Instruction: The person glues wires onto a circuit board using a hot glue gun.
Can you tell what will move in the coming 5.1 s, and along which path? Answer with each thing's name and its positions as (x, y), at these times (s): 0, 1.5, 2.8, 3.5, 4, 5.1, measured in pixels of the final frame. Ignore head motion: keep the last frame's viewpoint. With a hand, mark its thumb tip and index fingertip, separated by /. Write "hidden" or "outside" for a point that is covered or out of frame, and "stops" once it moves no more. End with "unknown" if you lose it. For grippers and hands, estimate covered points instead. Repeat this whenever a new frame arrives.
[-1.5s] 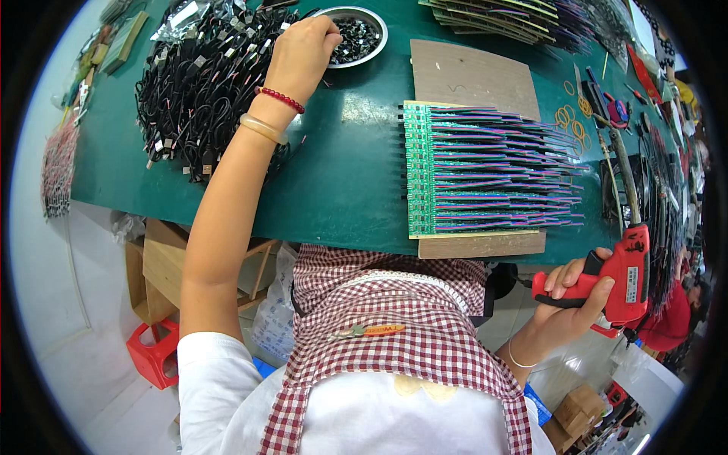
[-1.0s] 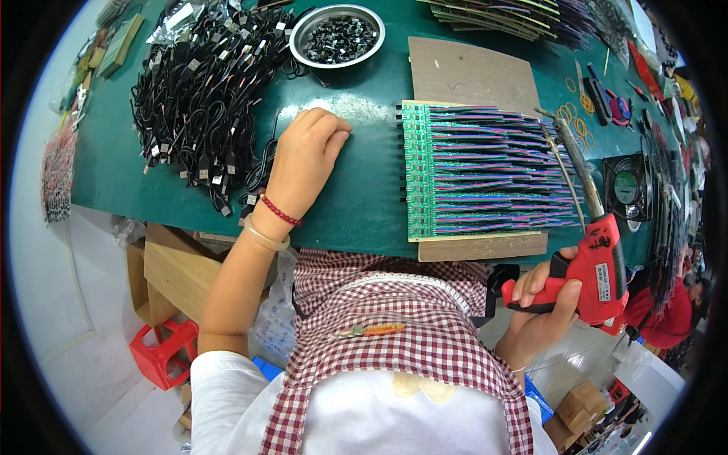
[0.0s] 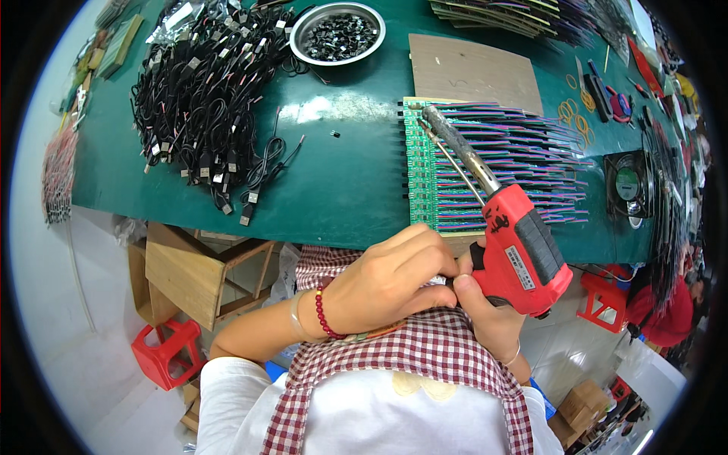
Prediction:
red soldering gun: (514, 237) (507, 288) (508, 293) (516, 289) (538, 251) (528, 283)
small black component: (450, 281) (406, 202) (408, 207) (407, 206) hidden hidden
left hand: (453, 294)/(448, 273) (401, 211)/(396, 213) (405, 210)/(398, 213) (344, 122)/(333, 115) (436, 233)/(439, 223) (403, 223)/(395, 227)
right hand: (456, 284)/(476, 239) (485, 318)/(485, 312) (485, 321)/(487, 314) (495, 321)/(499, 290) (484, 291)/(503, 251) (500, 312)/(504, 282)

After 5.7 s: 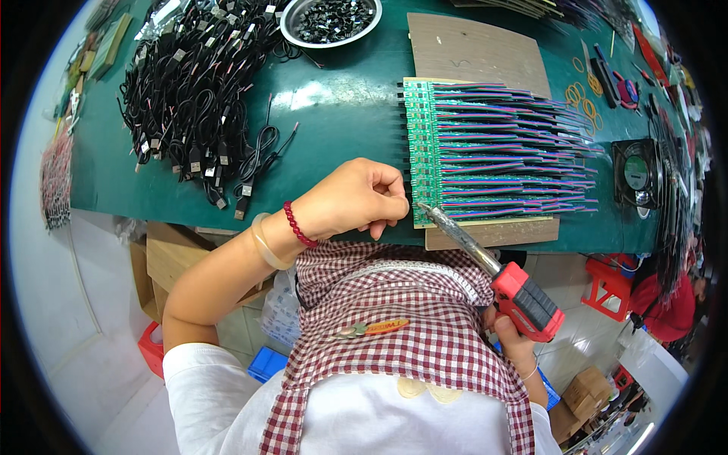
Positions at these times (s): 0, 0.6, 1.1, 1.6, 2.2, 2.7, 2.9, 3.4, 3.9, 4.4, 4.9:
red soldering gun: (514, 289) (514, 288) (518, 289) (523, 289) (523, 288) (537, 286) (550, 284) (576, 279) (589, 264) (534, 253) (519, 253)
left hand: (402, 212)/(397, 214) (404, 211)/(397, 213) (405, 211)/(396, 214) (404, 210)/(395, 214) (403, 210)/(395, 211) (403, 210)/(394, 213) (397, 206)/(387, 209) (339, 31)/(328, 25) (339, 21)/(331, 17) (468, 287)/(465, 266) (429, 265)/(427, 265)
right hand: (490, 319)/(491, 313) (490, 319)/(492, 313) (493, 320)/(494, 313) (496, 319)/(496, 311) (496, 316)/(499, 304) (512, 319)/(513, 286) (528, 316)/(525, 283) (555, 308)/(547, 268) (567, 291)/(556, 253) (469, 285)/(479, 277) (465, 287)/(474, 277)

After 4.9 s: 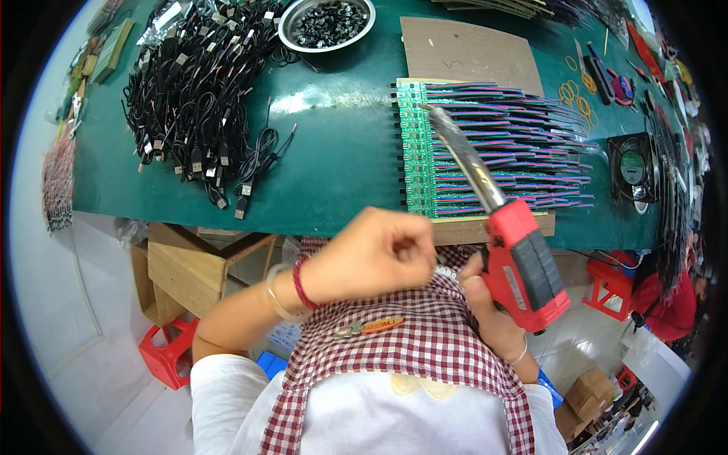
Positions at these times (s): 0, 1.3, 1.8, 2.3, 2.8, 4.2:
red soldering gun: (515, 248) (512, 296) (508, 290) (516, 292) (520, 289) (589, 243)
coiled black USB cable: (258, 157) (258, 157) (258, 157) (258, 157) (258, 157) (346, 110)
left hand: (426, 260)/(423, 261) (400, 219)/(393, 221) (401, 214)/(394, 217) unknown
right hand: (462, 283)/(471, 273) (489, 323)/(490, 314) (488, 319)/(488, 310) (494, 319)/(493, 308) (494, 318)/(492, 305) (574, 272)/(558, 236)

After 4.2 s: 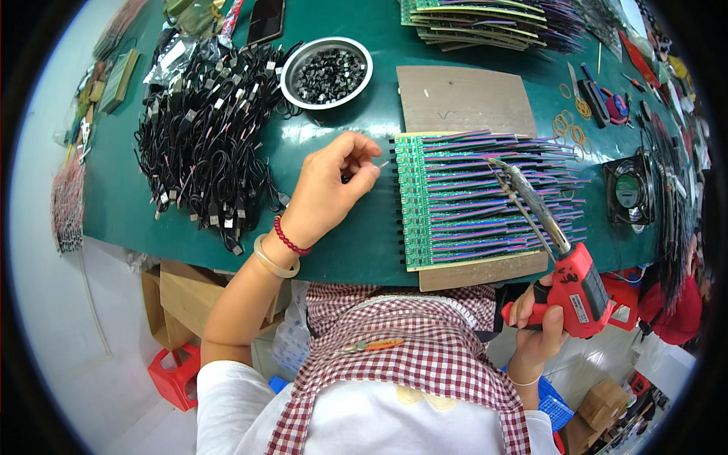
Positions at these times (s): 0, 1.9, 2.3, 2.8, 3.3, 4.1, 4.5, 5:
red soldering gun: (576, 280) (534, 238) (537, 244) (553, 245) (548, 253) (519, 256) stops
coiled black USB cable: (346, 175) (340, 161) (333, 161) (335, 164) (328, 172) stops
left hand: (372, 168)/(379, 157) (409, 166)/(410, 160) (409, 166)/(408, 160) (419, 166)/(419, 162) (409, 172)/(410, 167) (404, 174)/(402, 170) stops
right hand: (560, 308)/(547, 274) (523, 271)/(518, 255) (528, 277)/(520, 262) (541, 278)/(532, 262) (536, 286)/(527, 269) (508, 286)/(496, 300) (509, 288)/(498, 298) (510, 287)/(498, 283)

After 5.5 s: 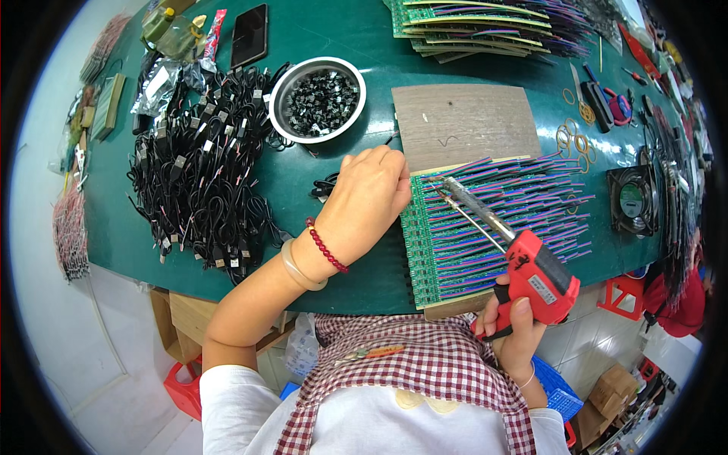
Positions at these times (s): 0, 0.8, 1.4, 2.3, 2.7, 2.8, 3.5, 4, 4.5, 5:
red soldering gun: (531, 265) (572, 259) (643, 315) (646, 262) (652, 267) (638, 251) (648, 258) (656, 279) (633, 336) (639, 317)
coiled black USB cable: (325, 188) (313, 193) (349, 164) (332, 171) stops
left hand: (400, 180)/(397, 178) (391, 180)/(389, 178) (367, 177)/(357, 170) (344, 188)/(341, 166) (364, 196)/(354, 176) (365, 196)/(355, 176) (348, 180)/(344, 166) (319, 188)/(310, 176) (348, 200)/(339, 182) (326, 232)/(320, 217)
right hand: (525, 293)/(504, 275) (580, 273)/(559, 279) (636, 314)/(630, 299) (646, 264)/(636, 260) (642, 266)/(633, 267) (629, 259)/(632, 255) (639, 264)/(631, 267) (650, 278)/(641, 274) (628, 344)/(628, 330) (630, 333)/(633, 322)

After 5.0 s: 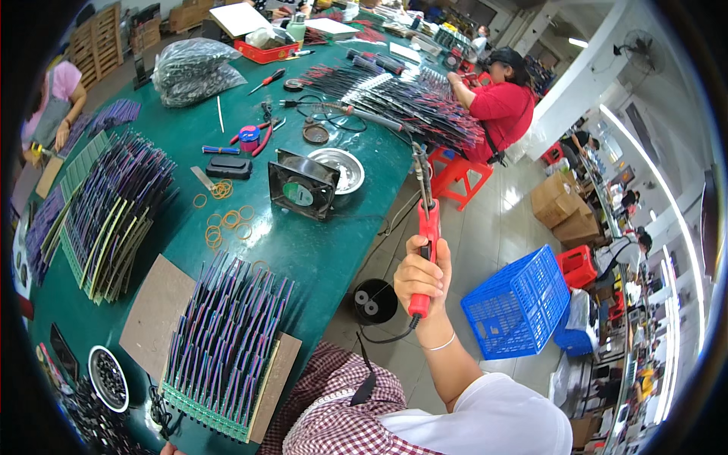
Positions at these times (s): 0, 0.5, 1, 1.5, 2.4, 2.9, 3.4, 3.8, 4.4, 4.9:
red soldering gun: (429, 227) (429, 229) (430, 224) (394, 187) (457, 186) (441, 216) (364, 257) (341, 268) (323, 274) (310, 279)
coiled black USB cable: (160, 412) (160, 412) (160, 412) (160, 412) (156, 395) (171, 393) (158, 418) (171, 417) (177, 411) (196, 432)
left hand: (175, 452)/(171, 446) (177, 449)/(175, 444) (178, 448)/(176, 443) (181, 454)/(176, 449) (149, 405)/(141, 396) (143, 380)/(137, 375) (150, 408)/(150, 402) (161, 405)/(160, 401) (169, 397)/(164, 387) (162, 402)/(160, 392)
right hand: (444, 241)/(426, 241) (448, 243)/(434, 248) (448, 238)/(433, 239) (395, 186)/(383, 195) (444, 190)/(430, 187) (429, 227)/(410, 215) (363, 280)/(335, 264) (344, 292)/(317, 280) unknown

